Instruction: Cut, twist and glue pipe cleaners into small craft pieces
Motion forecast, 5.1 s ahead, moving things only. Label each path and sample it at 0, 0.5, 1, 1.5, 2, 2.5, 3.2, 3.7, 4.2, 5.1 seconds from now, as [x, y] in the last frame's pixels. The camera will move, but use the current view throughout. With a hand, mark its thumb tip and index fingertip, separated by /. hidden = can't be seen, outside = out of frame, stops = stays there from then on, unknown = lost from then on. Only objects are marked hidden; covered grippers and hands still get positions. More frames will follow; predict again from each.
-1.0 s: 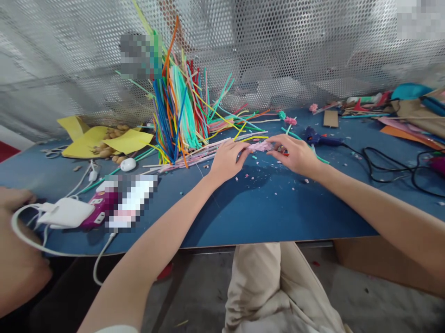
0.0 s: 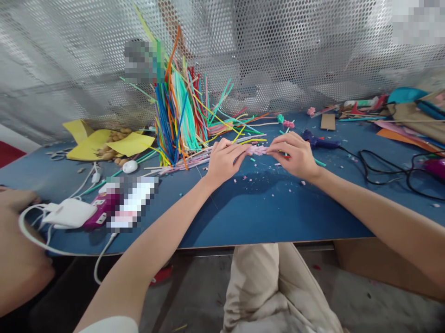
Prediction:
left hand: [247, 155]/[251, 147] [246, 154]/[250, 145] [245, 153]/[247, 145] [244, 152]/[247, 146] [250, 157]/[249, 146] [247, 153]/[246, 149] [249, 156]/[248, 151] [250, 158]/[250, 153] [248, 156]/[247, 151] [254, 162]/[253, 147]

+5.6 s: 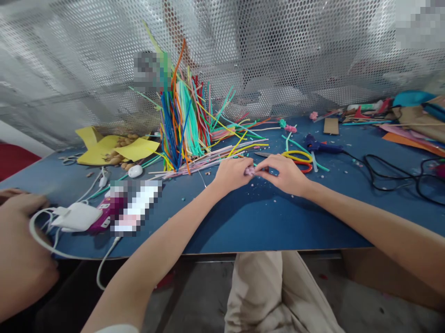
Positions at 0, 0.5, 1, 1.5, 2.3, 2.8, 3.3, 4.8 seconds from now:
twisted pink pipe cleaner piece: [251, 171] [251, 172] [250, 172] [250, 173] [291, 95] [288, 82] [285, 65] [328, 72]
left hand: [253, 171]/[249, 171] [256, 173]/[252, 174] [291, 260]/[274, 231] unknown
right hand: [257, 174]/[255, 172] [257, 177]/[256, 176] [259, 177]/[245, 168] [285, 146]/[279, 146] [337, 114]/[332, 113] [394, 99]/[385, 102] [316, 113]/[317, 115] [341, 126]/[336, 125]

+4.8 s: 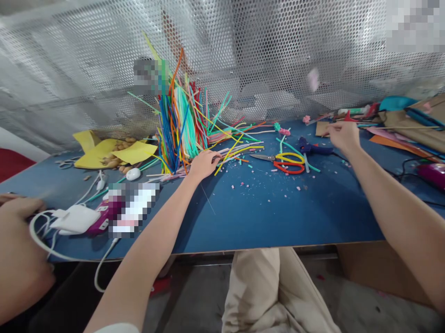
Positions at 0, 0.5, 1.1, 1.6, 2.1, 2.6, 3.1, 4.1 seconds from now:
twisted pink pipe cleaner piece: [314, 80] [303, 120] [297, 121] stops
left hand: [219, 158]/[221, 159] [214, 159]/[219, 159] [217, 160]/[215, 161] [215, 155]/[215, 155] [214, 147]/[214, 147] [197, 143]/[200, 141] [226, 149]/[227, 149] [226, 153]/[226, 153]
right hand: [331, 130]/[326, 129] [335, 131]/[340, 119] [327, 132]/[332, 125] [318, 130]/[314, 129] [287, 139]/[284, 140] [286, 140]/[283, 141] [278, 147]/[271, 136] [290, 143]/[283, 145]

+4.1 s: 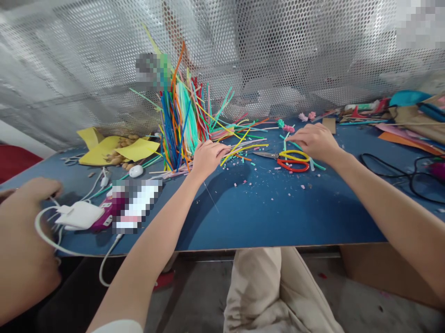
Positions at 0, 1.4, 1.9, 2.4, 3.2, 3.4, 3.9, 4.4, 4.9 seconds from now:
dark blue hot glue gun: [320, 146] [320, 146] [320, 146] [320, 146] [324, 133] [344, 114] [289, 158] [279, 168] [278, 167]
left hand: [228, 150]/[229, 151] [246, 159]/[249, 157] [244, 158]/[248, 155] [242, 157]/[246, 155] [246, 166]/[248, 169] [247, 168]/[249, 172] [251, 177]/[251, 179] stops

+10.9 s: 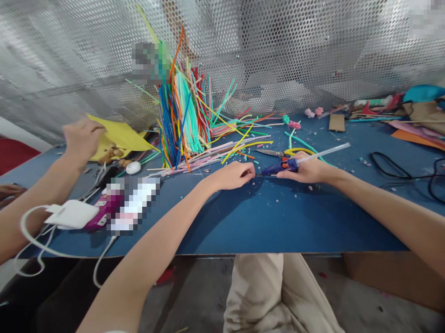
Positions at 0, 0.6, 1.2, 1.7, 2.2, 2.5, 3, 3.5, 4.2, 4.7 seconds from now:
dark blue hot glue gun: [282, 166] [283, 167] [340, 120] [322, 142] stops
straight pale pink pipe cleaner: hidden hidden hidden hidden hidden hidden hidden hidden [244, 141] [231, 113]
yellow pipe cleaner: [238, 143] [238, 143] [238, 143] [238, 143] [238, 143] [242, 140] [249, 135] [255, 130] [257, 132] [267, 142]
left hand: [253, 176]/[253, 178] [253, 176]/[252, 178] [250, 170]/[250, 173] [230, 139]/[230, 139] [220, 135]/[221, 137] [222, 136]/[223, 137] [225, 139]/[226, 141] [226, 141]/[226, 143] [237, 147]/[231, 153] [222, 134]/[217, 143]
right hand: [278, 177]/[293, 176] [282, 176]/[297, 175] [333, 133]/[344, 120] [323, 137]/[326, 128] [264, 144]/[259, 145] [235, 150]/[230, 149] [240, 138]/[243, 139] [273, 128]/[272, 131] [265, 129]/[258, 131] [271, 141]/[258, 138]

